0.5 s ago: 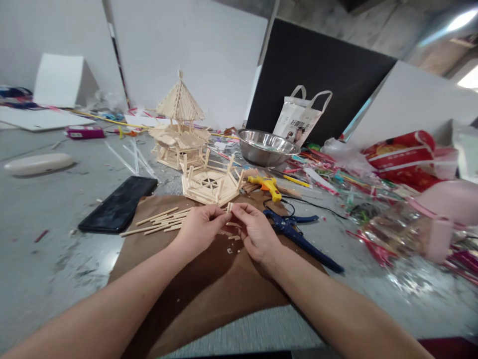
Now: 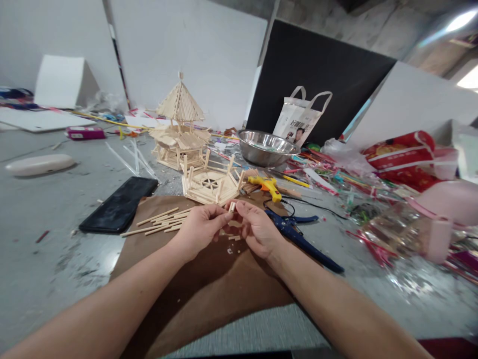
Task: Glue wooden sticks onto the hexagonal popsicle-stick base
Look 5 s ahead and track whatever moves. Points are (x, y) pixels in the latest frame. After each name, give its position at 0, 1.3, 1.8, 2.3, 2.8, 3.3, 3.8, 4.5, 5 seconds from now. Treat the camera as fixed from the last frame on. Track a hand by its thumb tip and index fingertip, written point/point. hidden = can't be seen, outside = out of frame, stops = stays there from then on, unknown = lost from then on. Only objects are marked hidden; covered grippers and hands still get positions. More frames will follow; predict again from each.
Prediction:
thin wooden stick: (230, 208) (230, 210) (232, 216) (232, 215) (226, 214) (223, 221) (220, 229) stops
short wooden stick piece: (233, 206) (233, 208) (234, 213) (234, 213) (228, 211) (230, 216) hidden hidden (233, 211)
left hand: (234, 214)/(230, 223) (236, 215)/(231, 226) (233, 220)/(227, 231) (231, 221)/(227, 230) (229, 219)/(227, 225) (229, 220)/(226, 228) (210, 202)/(210, 201) (209, 200)/(210, 192) (228, 216)/(227, 219)
right hand: (237, 203)/(232, 203) (235, 206)/(232, 207) (252, 192)/(255, 195) (254, 194)/(255, 203) (228, 218)/(226, 219) (234, 212)/(234, 215) (228, 220)/(226, 218) (242, 221)/(239, 222) (247, 215)/(238, 209)

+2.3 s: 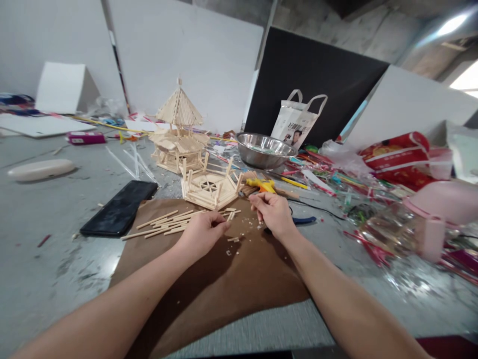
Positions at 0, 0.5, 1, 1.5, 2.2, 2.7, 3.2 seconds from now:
thin wooden stick: (229, 217) (224, 216) (221, 223) (217, 231) stops
short wooden stick piece: (232, 215) (226, 213) (228, 218) hidden hidden (232, 213) (214, 183)
left hand: (229, 223)/(226, 232) (227, 221)/(225, 227) (228, 222)/(225, 230) (208, 204)/(209, 204) (208, 203)/(209, 194) (226, 218)/(226, 221) (212, 189)/(211, 186)
right hand: (251, 196)/(252, 205) (227, 220)/(224, 221) (232, 214)/(233, 217) (227, 222)/(225, 220) (240, 223)/(237, 224) (245, 217)/(236, 211) (243, 211)/(245, 207)

